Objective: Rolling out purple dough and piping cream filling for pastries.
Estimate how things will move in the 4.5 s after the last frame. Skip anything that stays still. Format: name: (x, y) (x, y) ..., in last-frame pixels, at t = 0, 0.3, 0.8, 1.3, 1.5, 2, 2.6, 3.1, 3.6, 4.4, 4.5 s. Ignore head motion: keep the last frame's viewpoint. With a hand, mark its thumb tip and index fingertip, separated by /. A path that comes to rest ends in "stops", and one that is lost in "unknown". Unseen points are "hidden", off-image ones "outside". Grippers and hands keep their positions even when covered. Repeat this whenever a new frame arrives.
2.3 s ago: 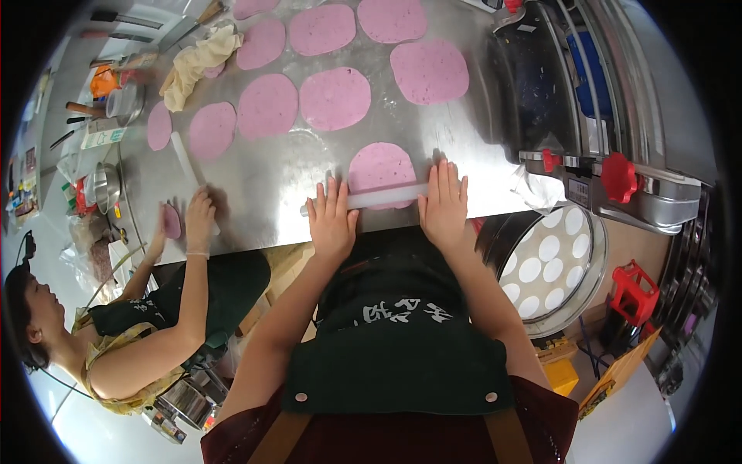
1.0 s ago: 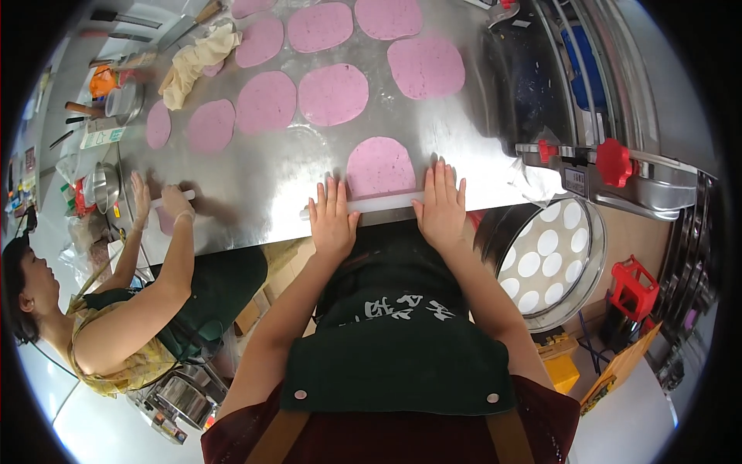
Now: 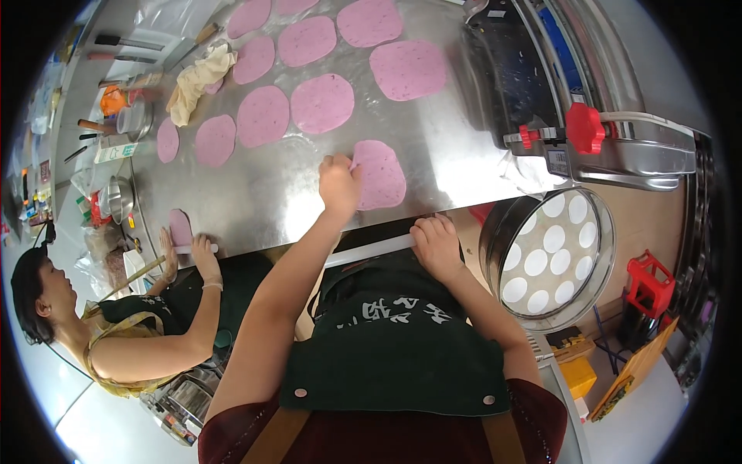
white rolling pin: (380, 247) (386, 252) (378, 256) (372, 257) (373, 256) (338, 206) (318, 200) (326, 209) (314, 190) (317, 182) (313, 179)
flat purple dough sheet: (378, 175) (384, 181) (391, 201) (304, 161) (307, 165) (313, 192) (321, 196) stops
left hand: (361, 174)/(350, 167) (373, 187)/(369, 173) (384, 202)/(386, 198) (293, 174)/(297, 169) (302, 184)/(304, 179) (279, 216)/(261, 209) (300, 219)/(283, 203) (308, 219)/(287, 199) (291, 207)/(283, 194) (294, 172)/(278, 159) (290, 167)/(275, 153)
right hand: (415, 244)/(414, 230) (421, 250)/(420, 234) (420, 252)/(418, 238) (408, 249)/(405, 237) (409, 249)/(406, 237) (374, 195)/(370, 180) (352, 185)/(355, 156) (354, 197)/(359, 165) (358, 188)/(355, 165) (353, 177)/(354, 152) (348, 168)/(351, 142)

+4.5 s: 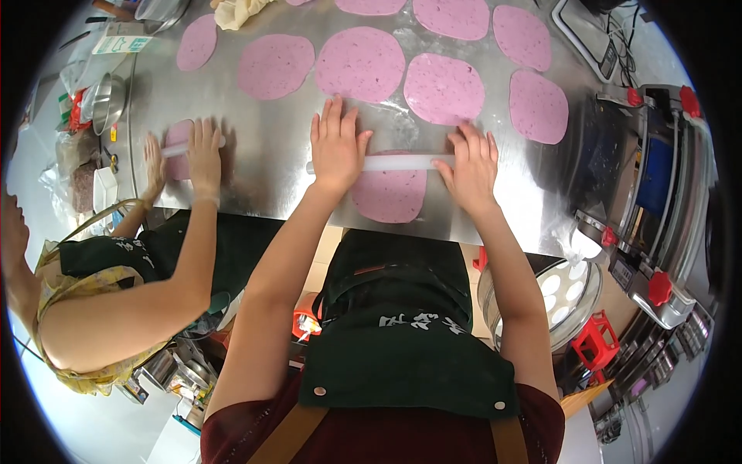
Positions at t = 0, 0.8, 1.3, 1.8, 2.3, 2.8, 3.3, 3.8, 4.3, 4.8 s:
white rolling pin: (392, 162) (392, 169) (388, 153) (388, 186) (389, 199) (387, 207) (383, 229) (459, 225) (501, 178) (507, 174)
left hand: (369, 136)/(356, 112) (361, 143)/(340, 111) (348, 115)/(330, 85) (351, 150)/(339, 117) unknown
right hand: (433, 168)/(451, 143) (425, 151)/(456, 124) (410, 125)/(440, 98) (418, 171)/(446, 145) (420, 198)/(449, 169) (420, 209)/(446, 181) (430, 241)/(427, 226) (500, 262)/(507, 249) (518, 236)/(530, 224) (519, 230)/(530, 220)

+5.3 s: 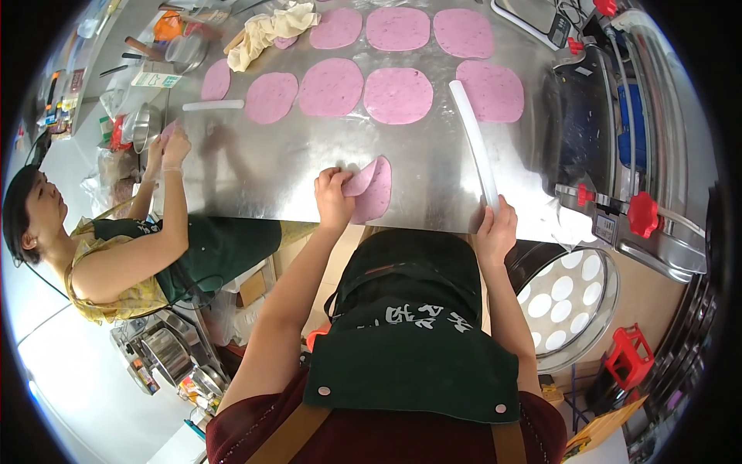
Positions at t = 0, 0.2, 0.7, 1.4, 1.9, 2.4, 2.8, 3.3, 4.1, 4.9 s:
white rolling pin: (480, 150) (472, 148) (469, 158) (469, 158) (469, 158) (469, 158) (472, 154) (455, 187) (394, 188) (401, 188)
flat purple dough sheet: (370, 189) (373, 192) (388, 238) (381, 188) (352, 153) (356, 157) (360, 153) (383, 169) stops
left hand: (345, 188)/(345, 173) (351, 200)/(356, 189) (367, 233)/(375, 223) (356, 184)/(368, 179) (322, 162)/(327, 162) (322, 162)/(325, 165) (345, 157)/(338, 156) (347, 164)/(344, 159) (369, 202)/(348, 177) (353, 197)/(361, 181)
right hand: (490, 209)/(500, 197) (486, 209)/(498, 194) (404, 235)/(402, 196) (408, 185)/(404, 172) (375, 166)/(381, 158) (426, 171)/(442, 155) (477, 180)/(491, 171) (480, 202)/(485, 188) (427, 166)/(437, 139) (447, 198)/(449, 179)

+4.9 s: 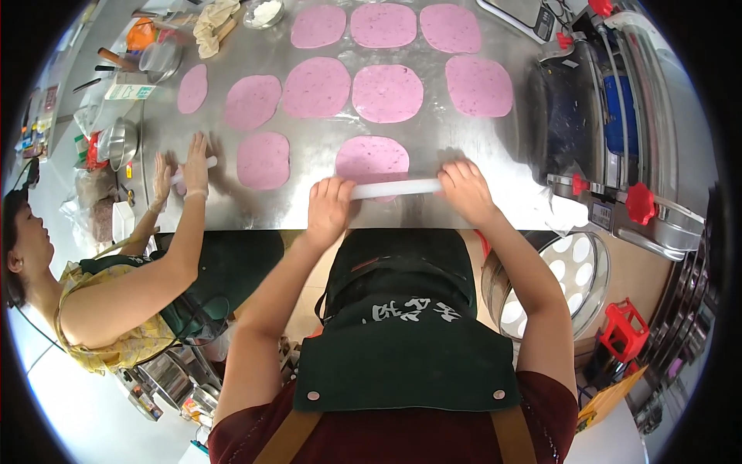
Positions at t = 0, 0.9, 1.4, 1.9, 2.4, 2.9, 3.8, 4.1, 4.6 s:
white rolling pin: (394, 188) (398, 214) (395, 217) (397, 220) (404, 198) (379, 156) (377, 168) (373, 176) (369, 196)
left hand: (345, 200)/(353, 184) (406, 210)/(402, 173) (394, 214)/(382, 181) (407, 194)/(391, 162) (355, 191)/(339, 158) (344, 144)/(333, 115) (343, 160)/(333, 130) (340, 145)/(328, 117) (335, 167)/(324, 143)
right hand: (439, 195)/(441, 176) (433, 260)/(443, 249) (434, 265)/(442, 250) (440, 264)/(447, 251) (462, 214)/(456, 199) (419, 146)/(433, 118) (418, 164)/(437, 136) (412, 153)/(438, 127) (405, 209)/(415, 185)

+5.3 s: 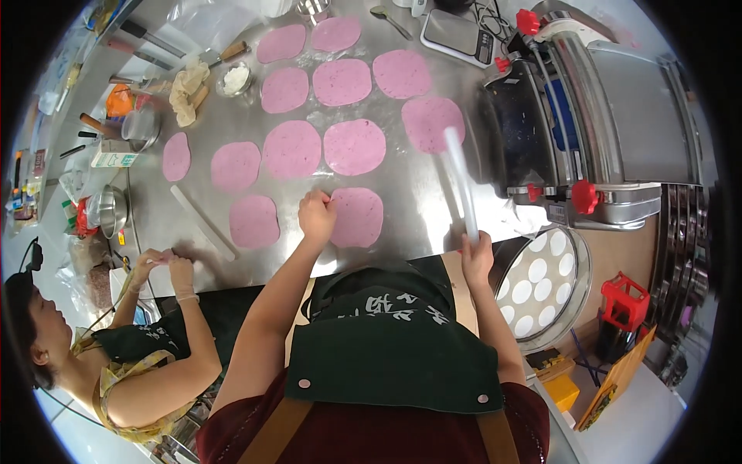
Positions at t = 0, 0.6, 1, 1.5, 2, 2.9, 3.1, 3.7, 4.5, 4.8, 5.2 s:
white rolling pin: (466, 189) (482, 146) stops
flat purple dough sheet: (355, 217) (362, 221) (363, 219) (371, 235) (330, 236) (344, 147) (335, 135) (194, 105) (209, 92) (202, 83) (214, 112)
small metal bowl of white flour: (235, 79) (235, 79) (235, 79) (235, 79) (235, 79) (241, 80) (241, 76) (202, 72) stops
left hand: (333, 205)/(326, 201) (338, 226)/(337, 217) (338, 227)/(340, 217) (355, 255)/(357, 247) (339, 243)/(345, 221) (241, 95)/(245, 97) (246, 90)/(247, 88) (220, 118)/(254, 103) (236, 107)/(232, 102) (229, 88)/(235, 84) (219, 131)/(212, 128)
right hand: (465, 237)/(478, 234) (472, 183)/(487, 179) (467, 184)/(484, 169) (383, 232)/(373, 225) (355, 223)/(357, 220) (387, 154)/(386, 150) (378, 145)/(377, 139) (247, 106)/(247, 105) (293, 119)/(295, 115) (344, 159)/(346, 157) (370, 207)/(372, 201)

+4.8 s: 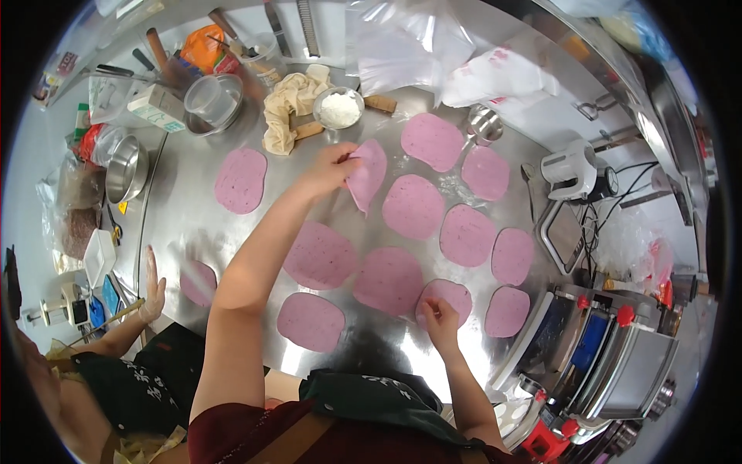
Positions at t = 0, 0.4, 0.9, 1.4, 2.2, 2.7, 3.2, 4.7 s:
flat purple dough sheet: (366, 174) (329, 180) (360, 246) hidden hidden hidden hidden hidden
left hand: (360, 162)/(364, 156) (303, 179)/(293, 165) (425, 391)/(427, 384) (430, 453)/(433, 449) outside/(469, 462) (491, 428)/(488, 429) (553, 383)/(549, 382) (552, 443)/(550, 442)
right hand: (425, 306)/(425, 301) (421, 353)/(424, 347) (420, 423)/(426, 418) outside outside outside (534, 454)/(534, 452) (567, 407)/(569, 402)

